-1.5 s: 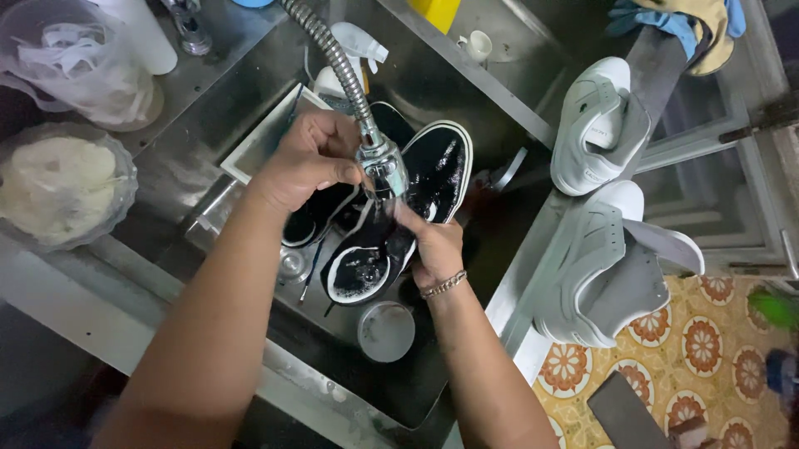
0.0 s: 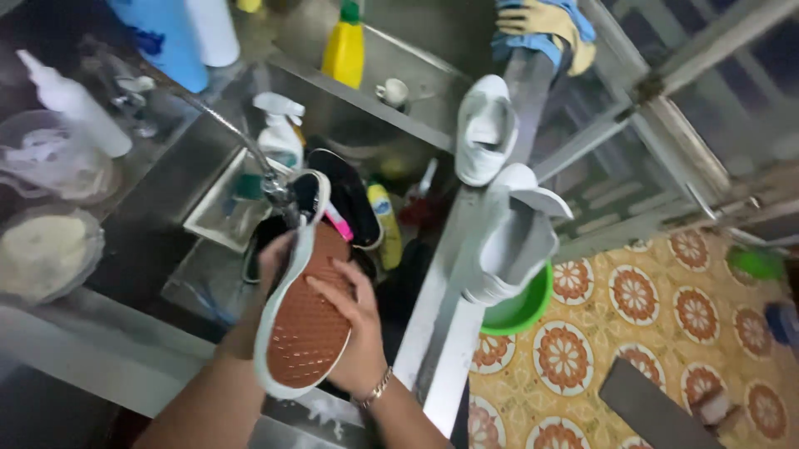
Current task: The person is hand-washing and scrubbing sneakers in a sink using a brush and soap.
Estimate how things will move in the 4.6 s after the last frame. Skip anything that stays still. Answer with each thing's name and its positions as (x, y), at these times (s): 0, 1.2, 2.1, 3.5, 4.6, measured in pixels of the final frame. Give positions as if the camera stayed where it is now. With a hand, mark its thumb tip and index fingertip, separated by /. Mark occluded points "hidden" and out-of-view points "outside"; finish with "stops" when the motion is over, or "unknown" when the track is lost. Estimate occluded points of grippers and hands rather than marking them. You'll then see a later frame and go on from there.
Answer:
black sneaker with white stripe and brown sole: (303, 293) (524, 387) (506, 249) hidden hidden
black sneaker with white stripe and brown sole: (265, 243) (265, 243) (265, 243) (265, 243) (282, 228)
left hand: (289, 225)/(318, 225) (360, 290)/(354, 277) (383, 363)/(374, 324) (205, 147)/(191, 128) (281, 296)/(266, 284)
right hand: (291, 345)/(311, 281) outside/(496, 400) (494, 314)/(479, 312) unknown

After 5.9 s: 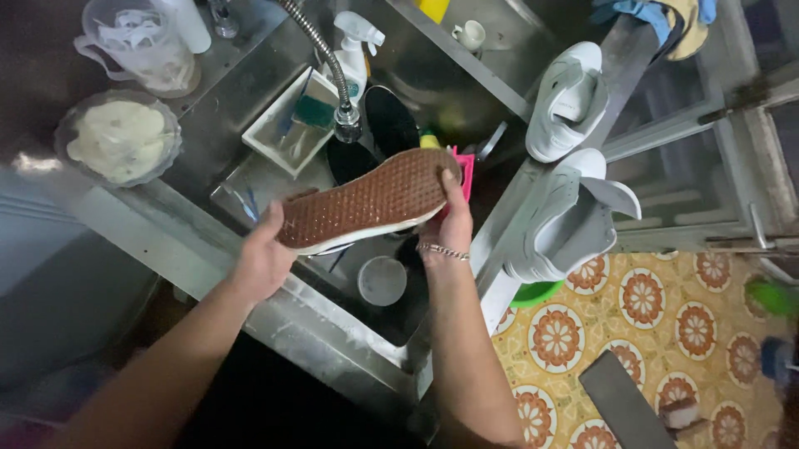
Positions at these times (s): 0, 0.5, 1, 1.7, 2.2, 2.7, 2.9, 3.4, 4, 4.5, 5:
black sneaker with white stripe and brown sole: (365, 202) (384, 195) (381, 172) (409, 168) (422, 179) (423, 183) (420, 186) (393, 202) (411, 297) (409, 312) (399, 309)
pink scrub brush: (462, 172) (491, 139) (491, 214) (124, 140) (109, 139) (113, 143) (101, 138) (180, 146) (509, 352) (482, 316) (462, 299)
left hand: (285, 207)/(309, 192) (355, 262)/(330, 198) (341, 257)/(318, 199) (378, 232)/(371, 227) (375, 231)/(376, 220) (379, 223)/(383, 205) (381, 220)/(388, 202) (350, 240)/(343, 208) (362, 338)/(374, 274) (371, 349)/(382, 290) (355, 343)/(364, 288)
right hand: (448, 176)/(433, 164) (445, 164)/(472, 171) (509, 215)/(505, 199) (152, 163)/(142, 115) (139, 158)/(115, 107) (140, 162)/(125, 126) (117, 157)/(116, 119) (202, 131)/(191, 125) (494, 351)/(510, 329) (463, 324)/(484, 313) (453, 306)/(467, 292)

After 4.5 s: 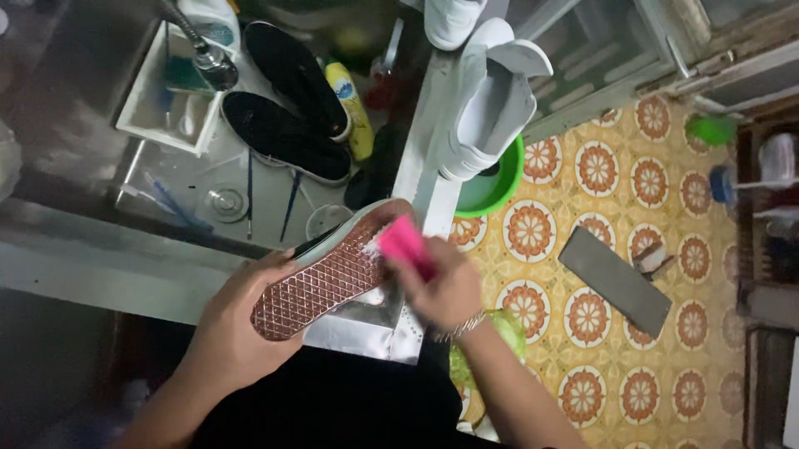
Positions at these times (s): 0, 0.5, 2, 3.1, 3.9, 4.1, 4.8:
pink scrub brush: (406, 246) (378, 237) (399, 227) (363, 301) (407, 231) (328, 302) (299, 320)
left hand: (306, 323)/(291, 261) (290, 324)/(273, 267) (297, 324)/(274, 267) (297, 320)/(279, 267) (295, 321)/(274, 267) (298, 318)/(275, 266) (309, 327)/(270, 266)
right hand: (395, 261)/(412, 242) (375, 248)/(386, 229) (379, 246)/(396, 230) (371, 289)/(386, 275) (380, 247)/(392, 242) (338, 301)/(352, 283) (316, 311)/(330, 294)

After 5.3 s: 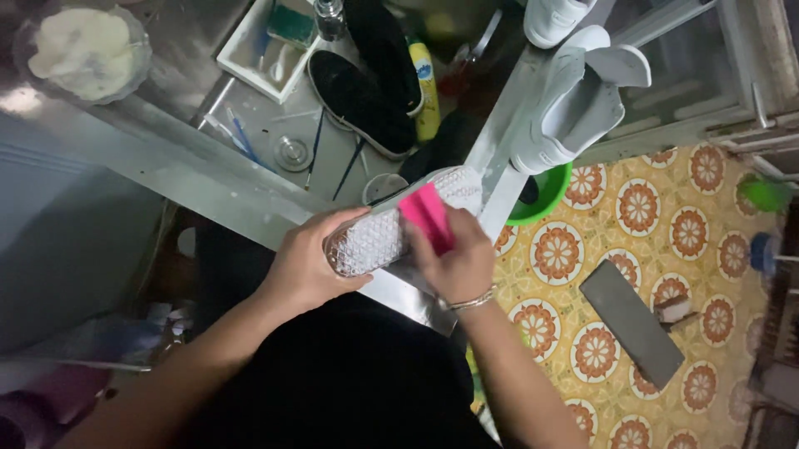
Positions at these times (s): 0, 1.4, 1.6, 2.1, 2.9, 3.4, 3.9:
pink scrub brush: (427, 217) (348, 262) (455, 210) (368, 277) (402, 258) (393, 239) (384, 252)
right hand: (402, 236)/(421, 231) (360, 265)/(378, 253) (422, 219)/(441, 222) (376, 283)/(391, 270) (393, 274)/(404, 255) (382, 263)/(400, 250) (367, 274)/(377, 244)

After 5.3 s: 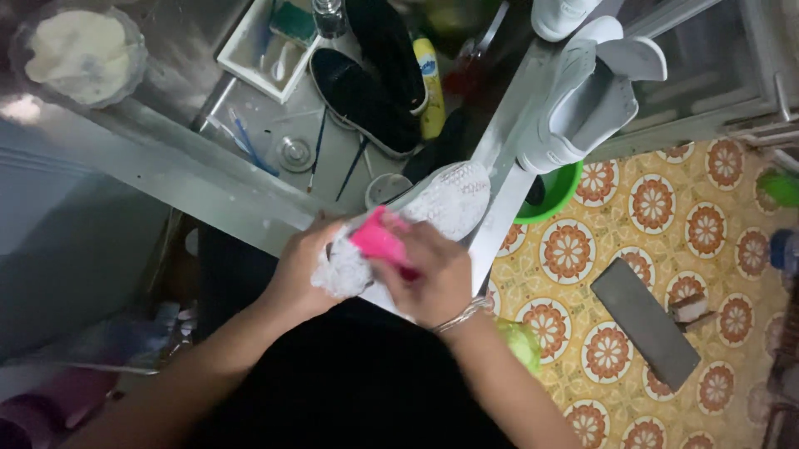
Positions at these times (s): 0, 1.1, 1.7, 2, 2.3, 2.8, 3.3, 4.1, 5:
black sneaker with white stripe and brown sole: (404, 224) (389, 234) (387, 234) (387, 238) (387, 229) (388, 230) (392, 232) (402, 239) (394, 260)
pink scrub brush: (383, 242) (423, 236) (468, 184) (467, 182) (480, 176) (473, 215) (434, 246) (490, 253) (484, 242)
left hand: (371, 279)/(368, 223) (353, 286)/(358, 223) (351, 283)/(357, 223) (352, 279)/(356, 223) (353, 279)/(355, 223) (354, 281)/(352, 222) (358, 283)/(354, 222) (375, 289)/(368, 223) (359, 319)/(397, 238)
right hand: (376, 270)/(382, 233) (431, 236)/(446, 224) (452, 198)/(469, 185) (452, 194)/(470, 185) (456, 195)/(472, 184) (454, 222)/(467, 208) (436, 248)/(456, 232) (470, 259)/(491, 242) (465, 249)/(483, 244)

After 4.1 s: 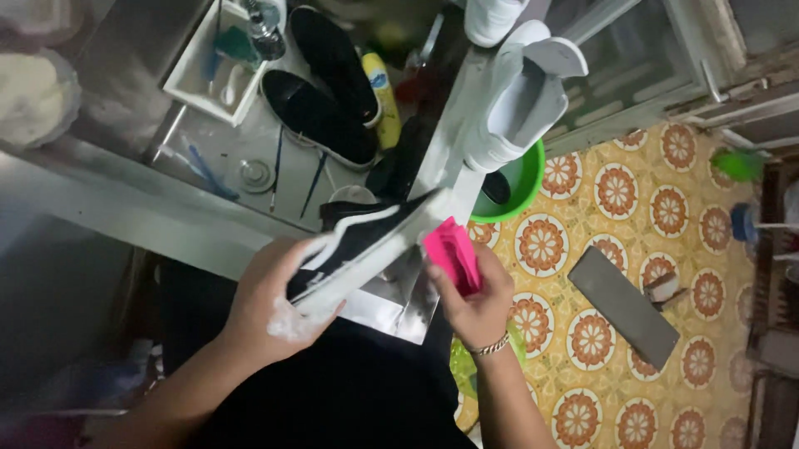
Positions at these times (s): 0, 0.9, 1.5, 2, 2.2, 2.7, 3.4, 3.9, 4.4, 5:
black sneaker with white stripe and brown sole: (362, 249) (351, 270) (330, 256) (313, 267) (316, 269) (322, 272) stops
pink scrub brush: (452, 256) (446, 246) (453, 240) (438, 246) (408, 274) (461, 249) (416, 281) (463, 254) (427, 281) (418, 289)
left hand: (340, 301)/(326, 236) (322, 330)/(351, 248) (292, 320)/(309, 240) (367, 283)/(370, 227) (371, 293)/(380, 248) (373, 291)/(385, 260) (374, 293)/(385, 266) (374, 290)/(386, 257) (370, 295)/(381, 261) (365, 294)/(379, 261)
right hand: (433, 263)/(453, 245) (428, 254)/(446, 248) (424, 255)/(443, 250) (418, 260)/(439, 258) (408, 276)/(429, 271) (432, 267)/(448, 260) (420, 285)/(434, 276) (431, 275)/(447, 270) (419, 288)/(432, 284) (412, 291)/(425, 278)

